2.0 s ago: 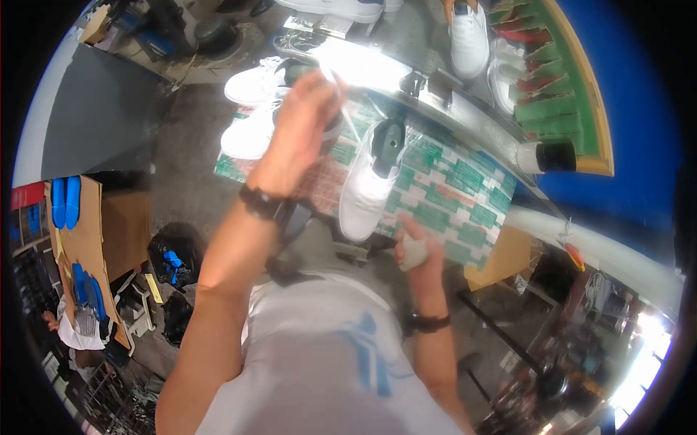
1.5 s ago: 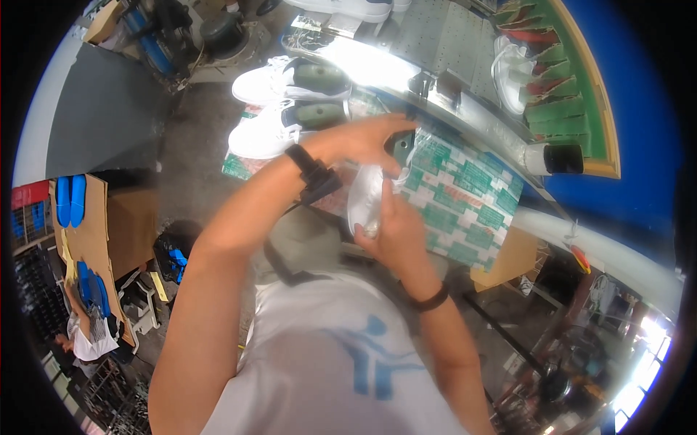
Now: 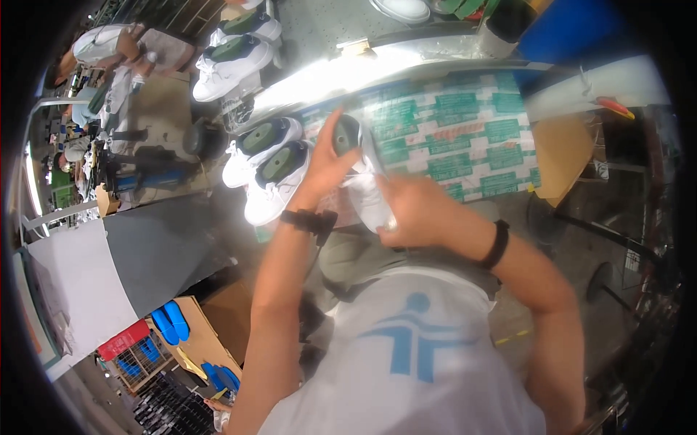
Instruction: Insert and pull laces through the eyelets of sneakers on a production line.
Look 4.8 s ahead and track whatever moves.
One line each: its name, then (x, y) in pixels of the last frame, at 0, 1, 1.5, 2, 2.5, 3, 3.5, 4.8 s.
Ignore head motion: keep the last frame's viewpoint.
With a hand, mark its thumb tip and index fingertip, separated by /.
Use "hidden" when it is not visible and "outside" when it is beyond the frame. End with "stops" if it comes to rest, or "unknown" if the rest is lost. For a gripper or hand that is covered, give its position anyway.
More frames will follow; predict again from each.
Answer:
small white-handled lacing tool: (389, 222) (386, 220) (396, 206) (395, 217) (407, 248) (375, 220) (383, 233) (389, 233)
left hand: (356, 152)/(340, 110) (365, 145)/(344, 111) (365, 144)/(345, 110) (364, 144)/(345, 111) (371, 143)/(346, 107) (383, 154)/(354, 109) (378, 150)/(351, 108) (366, 148)/(346, 108)
right hand: (384, 230)/(384, 183) (376, 226)/(383, 174) (381, 213)/(384, 165) (381, 224)/(384, 173) (394, 253)/(393, 198) (361, 227)/(360, 179) (373, 242)/(370, 191) (377, 242)/(383, 192)

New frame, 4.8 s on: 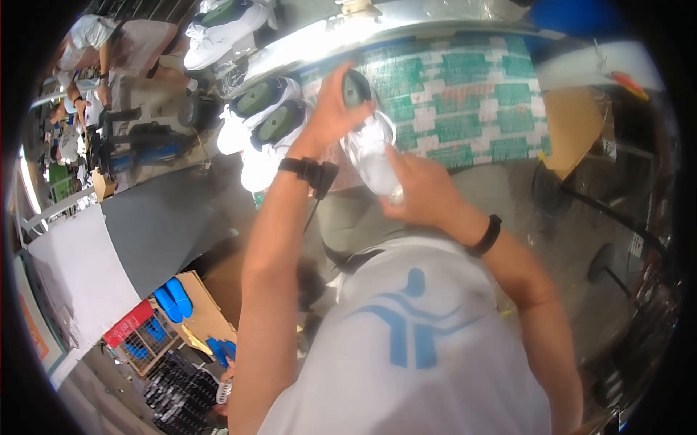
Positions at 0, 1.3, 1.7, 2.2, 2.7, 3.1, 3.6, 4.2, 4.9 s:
white sneaker with green last: (367, 139) (358, 139) (358, 123) (225, 57) (213, 58) stops
white sneaker with green last: outside outside outside outside outside outside outside (381, 117) (384, 130)
small white-handled lacing tool: (395, 196) (446, 110) (453, 112) (447, 116) (444, 118) (440, 121) (442, 121) (453, 101) (391, 152)
left hand: (369, 106)/(348, 66) (376, 142)/(342, 109) (370, 126)/(334, 107) (228, 74)/(211, 43) (267, 24)/outside outside outside (389, 146)/(355, 122) (379, 81)/(357, 55)
right hand: (382, 205)/(388, 152) (433, 113)/(449, 77) (443, 112)/(457, 74) (438, 116)/(456, 78) (433, 118)/(453, 79) (431, 120)/(448, 83) (431, 119)/(450, 82) (438, 112)/(463, 80) (371, 173)/(369, 135)

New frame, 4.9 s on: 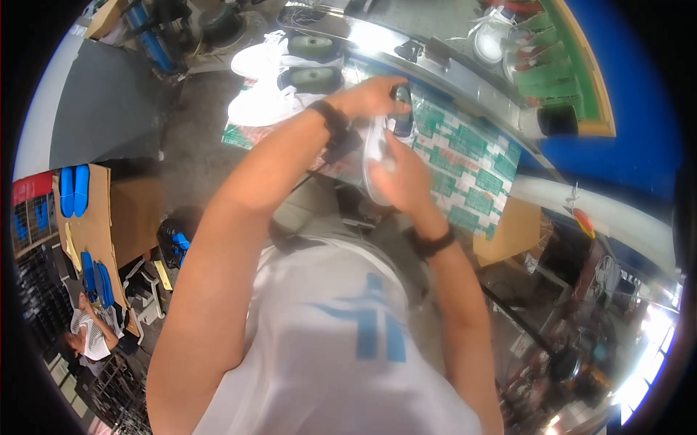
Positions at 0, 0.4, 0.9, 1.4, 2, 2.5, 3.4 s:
white sneaker with green last: (383, 147) (388, 140) (370, 149) (363, 152) (367, 149) (367, 140) (365, 149)
small white-handled lacing tool: (387, 165) (382, 197) (402, 185) (381, 197) (376, 243) (349, 181) (361, 231)
left hand: (411, 109)/(405, 80) (415, 115)/(395, 80) (414, 124)/(414, 96) (394, 115)/(389, 85) (391, 110)/(380, 85) (392, 115)/(383, 92) (392, 113)/(382, 91)
right hand: (362, 172)/(377, 142) (359, 200)/(380, 158) (384, 185)/(411, 144) (370, 200)/(397, 156) (358, 243)/(384, 198) (334, 186)/(363, 148) (344, 225)/(365, 183)

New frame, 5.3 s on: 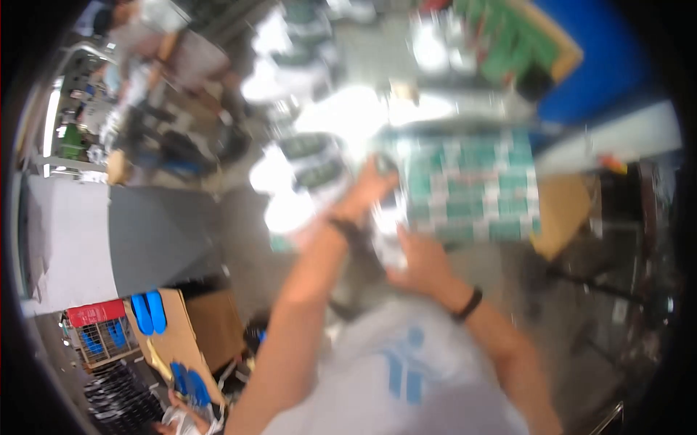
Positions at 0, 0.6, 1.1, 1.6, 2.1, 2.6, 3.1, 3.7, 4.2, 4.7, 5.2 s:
white sneaker with green last: (387, 212) (395, 212) (380, 207) (323, 108) (298, 98) (278, 108) stops
white sneaker with green last: (428, 43) (428, 43) (428, 43) (428, 43) (428, 43) (428, 43) (401, 48) (411, 111) (414, 210) (405, 214) (403, 218)
small white-handled lacing tool: (397, 261) (430, 219) (459, 204) (461, 203) (455, 207) (452, 204) (449, 208) (448, 206) (462, 197) (418, 257) (414, 243)
left hand: (402, 173)/(388, 153) (415, 206)/(372, 178) (391, 208)/(365, 192) (323, 133)/(305, 98) (289, 116)/(275, 93) (330, 85)/(327, 70) (407, 46)/(386, 39) (407, 137)/(386, 113) (411, 221)/(386, 195) (395, 206)/(393, 200) (405, 184)/(395, 145)
right hand: (392, 271)/(404, 228) (419, 231)/(441, 200) (455, 199)/(474, 168) (454, 202)/(473, 171) (449, 205)/(470, 175) (444, 204)/(470, 172) (439, 206)/(463, 175) (438, 207)/(460, 174) (449, 192)/(468, 167) (409, 258)/(415, 210) (405, 247)/(411, 207)

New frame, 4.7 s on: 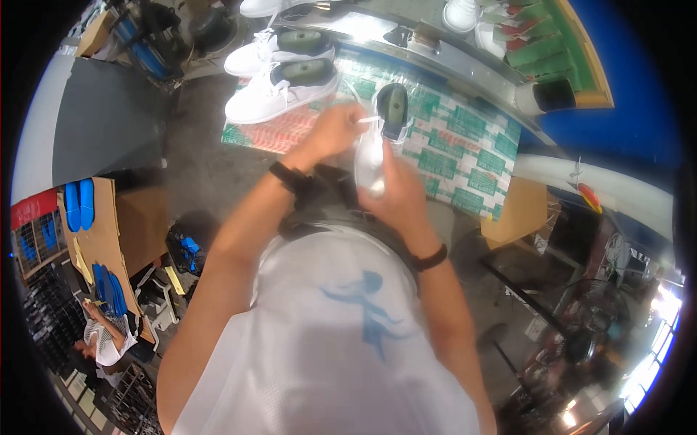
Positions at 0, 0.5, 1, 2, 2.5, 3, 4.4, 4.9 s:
small white-handled lacing tool: (376, 188) (377, 173) (384, 196) (433, 224) (402, 214) (374, 189) (376, 217) (384, 193)
left hand: (367, 130)/(366, 123) (388, 111)/(393, 71) (405, 127)/(401, 82) (395, 122)/(394, 81) (403, 122)/(400, 84) (411, 125)/(402, 84) (406, 122)/(400, 86) (403, 122)/(394, 82)
right hand: (365, 186)/(390, 140) (366, 173)/(387, 135) (370, 195)/(384, 160) (424, 218)/(439, 185) (391, 213)/(415, 170) (363, 189)/(386, 145) (357, 214)/(382, 171) (372, 195)/(401, 157)

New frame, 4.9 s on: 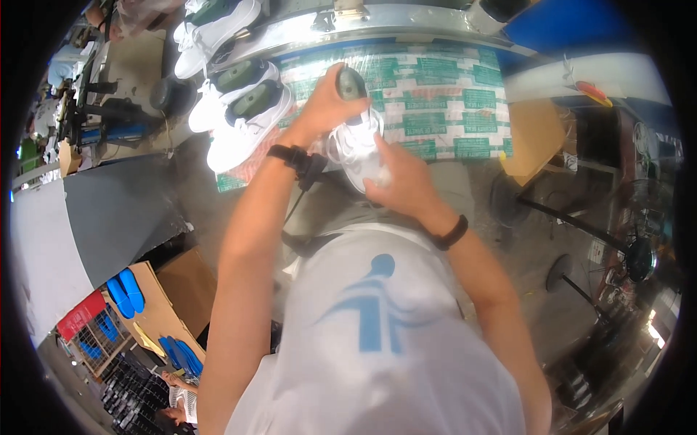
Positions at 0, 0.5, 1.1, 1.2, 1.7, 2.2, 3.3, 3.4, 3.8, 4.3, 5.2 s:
white sneaker with green last: (357, 133) (343, 125) (304, 114) (275, 96) (227, 45) (213, 47) stops
white sneaker with green last: outside outside outside outside outside outside (343, 7) (349, 55) (354, 118) (351, 115) (359, 126)
small white-handled lacing tool: (379, 177) (380, 151) (390, 130) (409, 120) (413, 118) (410, 121) (412, 124) (411, 121) (416, 114) (366, 168) (380, 144)
left hand: (367, 101)/(343, 66) (346, 99)/(330, 66) (305, 118)/(287, 98) (282, 102)/(254, 75) (227, 62)/(208, 33) outside (358, 9)/(342, 0) (361, 64)/(329, 48) (342, 136)/(335, 136) (288, 86)/(278, 80) (363, 99)/(352, 55)
right hand: (368, 184)/(379, 135) (369, 156)/(389, 120) (384, 134)/(393, 111) (401, 120)/(411, 98) (407, 116)/(414, 97) (406, 120)/(415, 104) (407, 122)/(414, 108) (406, 119)/(414, 106) (407, 115)/(418, 101) (355, 172)/(361, 118) (363, 153)/(369, 105)

